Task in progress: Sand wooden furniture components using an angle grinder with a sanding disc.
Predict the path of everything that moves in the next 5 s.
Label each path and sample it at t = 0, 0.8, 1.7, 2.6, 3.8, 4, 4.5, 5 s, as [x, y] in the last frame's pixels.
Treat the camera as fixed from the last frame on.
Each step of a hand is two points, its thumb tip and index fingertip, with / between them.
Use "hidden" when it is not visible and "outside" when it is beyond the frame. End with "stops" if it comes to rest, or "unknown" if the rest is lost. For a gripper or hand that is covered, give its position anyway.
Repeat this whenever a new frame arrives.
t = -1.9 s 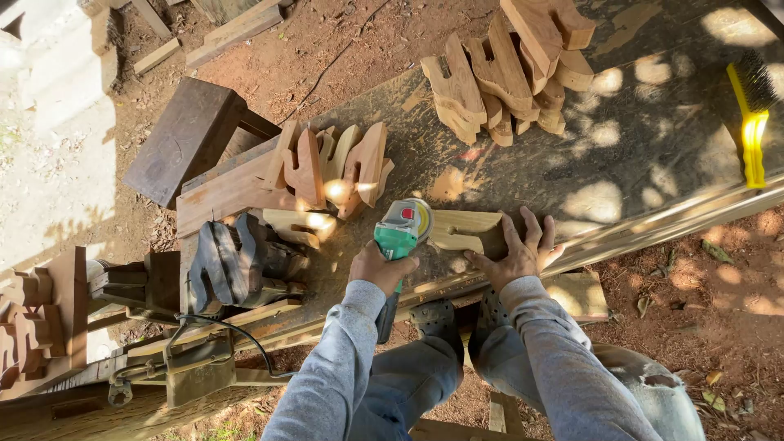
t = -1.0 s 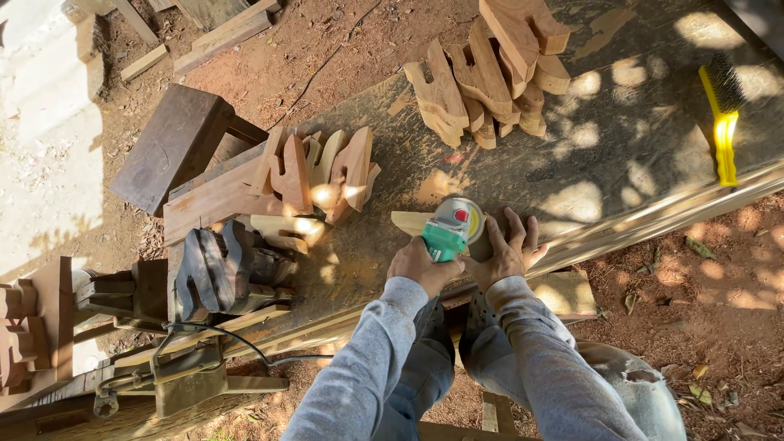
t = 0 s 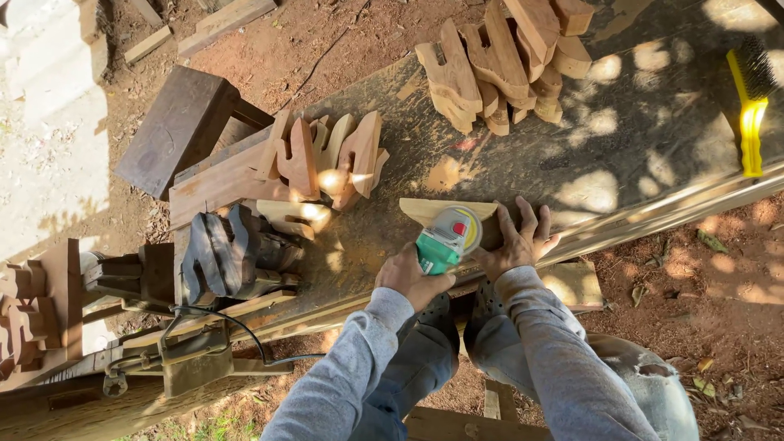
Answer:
green angle grinder: [439, 249] [388, 226] [457, 257] [389, 220] [461, 227] [468, 228] [448, 246] [458, 255]
slotted light wooden piece: [450, 213] [480, 221] [462, 214] [467, 219] [444, 214] [445, 212] [449, 212] [458, 211]
left hand: [455, 277]/[428, 258] [410, 250]/[388, 243] [466, 286]/[440, 268] [407, 250]/[388, 241] [477, 252]/[447, 242] [483, 254]/[452, 244] [465, 275]/[440, 259] [470, 286]/[443, 270]
right hand: [464, 248]/[495, 201] [514, 206]/[532, 230] [479, 241]/[502, 209] [475, 252]/[505, 207] [468, 256]/[498, 206] [470, 258]/[499, 205] [467, 258]/[499, 201] [479, 246]/[503, 205]

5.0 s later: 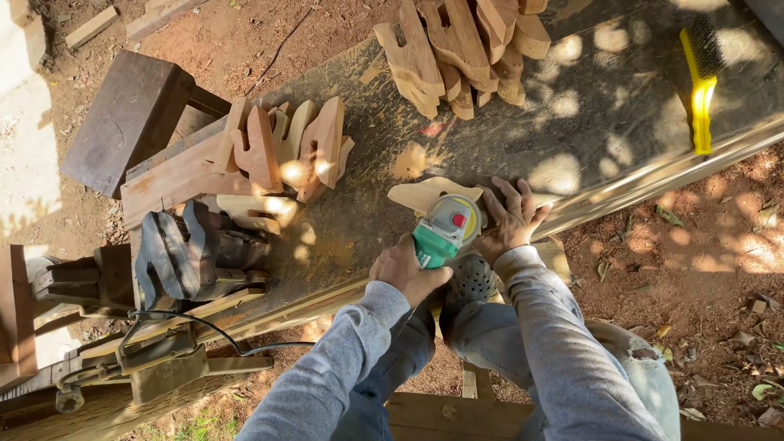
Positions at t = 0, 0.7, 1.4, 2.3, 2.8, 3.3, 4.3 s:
green angle grinder: [437, 241] [387, 216] [376, 221] [445, 250] [434, 231] [395, 215] [421, 208]
slotted light wooden piece: [435, 196] [451, 204] [449, 204] [438, 197] [433, 194] [453, 205] [458, 205]
left hand: [451, 272]/[423, 257] [406, 248]/[381, 234] [404, 249]/[378, 237] [456, 281]/[430, 263] [444, 263]/[420, 247] [416, 243]/[393, 230] [440, 242]/[415, 227]

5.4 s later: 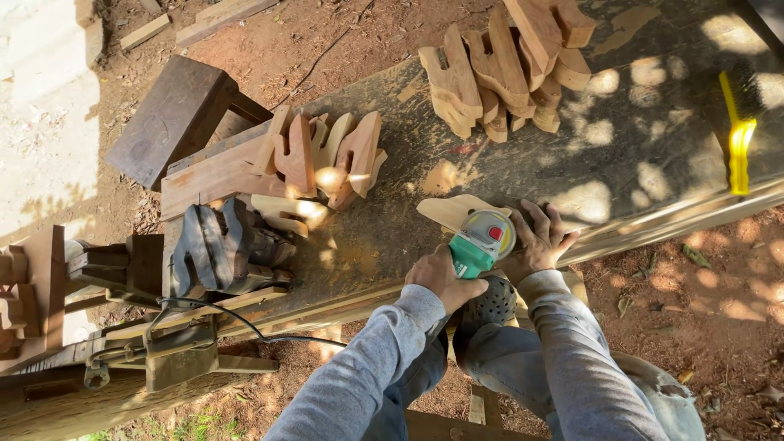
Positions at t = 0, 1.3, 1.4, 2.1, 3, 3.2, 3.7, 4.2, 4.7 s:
green angle grinder: [473, 254] [393, 188] [399, 184] [445, 232] [458, 217] [443, 218] [459, 229] [458, 216] [441, 210]
slotted light wooden piece: [463, 212] [479, 209] [485, 204] [546, 203] [544, 191] [538, 187] [481, 186] [543, 185] [538, 178]
left hand: [485, 285]/[456, 267] [411, 214]/[390, 205] [423, 217]/[399, 205] [470, 263]/[457, 252] [476, 249]/[457, 234] [459, 252]/[443, 236] [479, 262]/[467, 249] [474, 250]/[458, 235] [440, 242]/[433, 226]
right hand: [486, 247]/[507, 206] [497, 233]/[525, 191] [490, 236]/[518, 194] [530, 222]/[545, 191] [539, 209]/[548, 179] [537, 209]/[544, 177] [528, 210]/[538, 174] [539, 208]/[551, 178] [548, 205]/[561, 174]

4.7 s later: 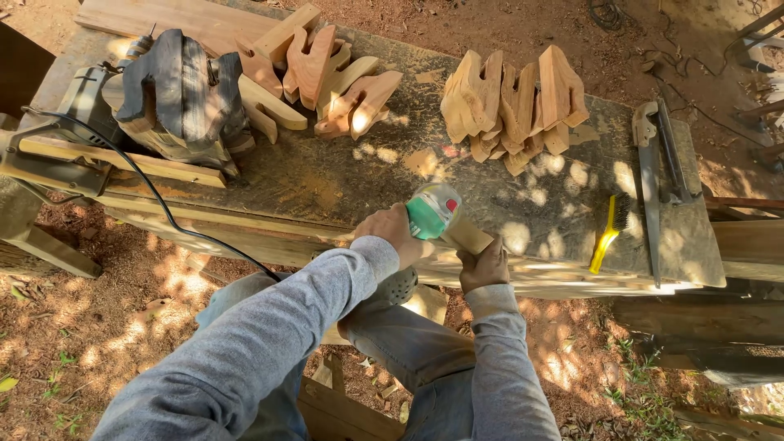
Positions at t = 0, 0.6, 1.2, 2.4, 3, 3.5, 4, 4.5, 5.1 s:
green angle grinder: [426, 218] [432, 217] [443, 229] [425, 215] [436, 229] [438, 222] [422, 207] [441, 226] [435, 224]
slotted light wooden piece: [466, 233] [468, 236] [480, 245] [465, 231] [474, 238] [473, 239] [460, 237] [472, 246] [469, 247]
left hand: [416, 243]/[404, 226] [438, 250]/[412, 229] [451, 263]/[428, 245] [433, 250]/[406, 228] [443, 263]/[420, 242] [447, 256]/[421, 234] [430, 239]/[408, 224] [448, 259]/[420, 238] [441, 254]/[421, 246]

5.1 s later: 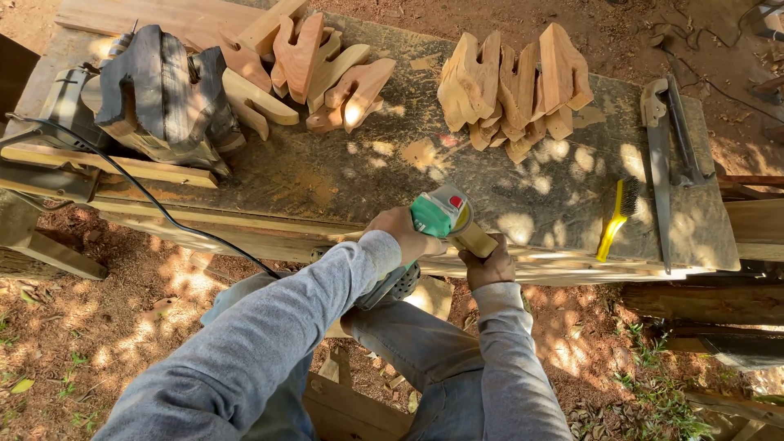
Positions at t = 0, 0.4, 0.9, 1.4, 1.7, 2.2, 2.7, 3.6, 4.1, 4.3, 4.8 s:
green angle grinder: [432, 217] [425, 210] [423, 210] [425, 213] [414, 206] [431, 233] [424, 235] [430, 247] [418, 212] [419, 217] [427, 236]
slotted light wooden piece: [472, 238] [468, 235] [464, 235] [460, 239] [450, 244] [448, 260] [441, 259] [443, 265] [439, 251] [429, 254] [420, 260]
left hand: [440, 248]/[420, 239] [436, 239]/[413, 233] [433, 243]/[407, 226] [441, 249]/[412, 228] [429, 236]/[405, 222] [444, 263]/[414, 243] [438, 266]/[405, 246] [441, 282]/[411, 259] [436, 245]/[406, 231] [437, 251]/[405, 234] [446, 268]/[413, 247]
right hand: [462, 253]/[485, 242] [461, 253]/[484, 241] [459, 253]/[482, 241] [453, 256]/[473, 248] [450, 264]/[466, 253] [440, 276]/[457, 257] [435, 278]/[451, 262] [433, 280]/[449, 263] [431, 273]/[452, 255] [427, 280]/[446, 266] [417, 282]/[429, 261]

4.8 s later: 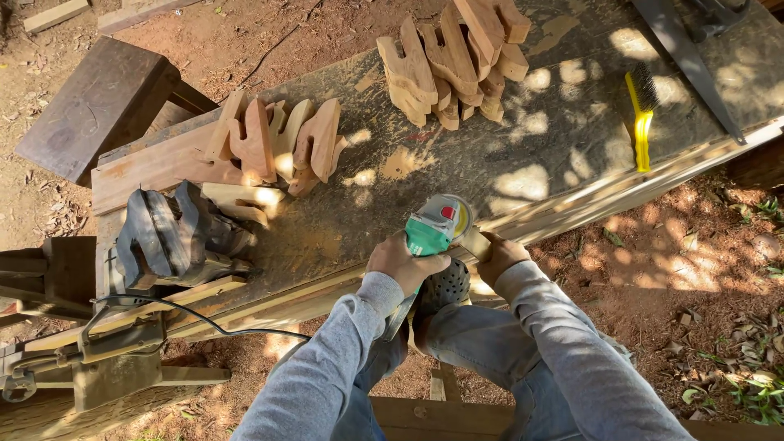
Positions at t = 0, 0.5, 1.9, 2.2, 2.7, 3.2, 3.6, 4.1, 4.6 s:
green angle grinder: [429, 235] [438, 241] [426, 231] [421, 233] [426, 241] [416, 231] [434, 239] [426, 232] [410, 219]
slotted light wooden piece: [473, 241] [475, 247] [461, 237] [460, 239] [465, 242] [454, 235] [467, 244] [459, 238] [451, 234]
left hand: [456, 258]/[427, 249] [458, 265]/[426, 255] [437, 256]/[405, 242] [445, 256]/[408, 243] [443, 265]/[411, 253] [423, 253]/[393, 240] [449, 265]/[418, 251] [436, 253]/[408, 244] [419, 243]/[389, 232]

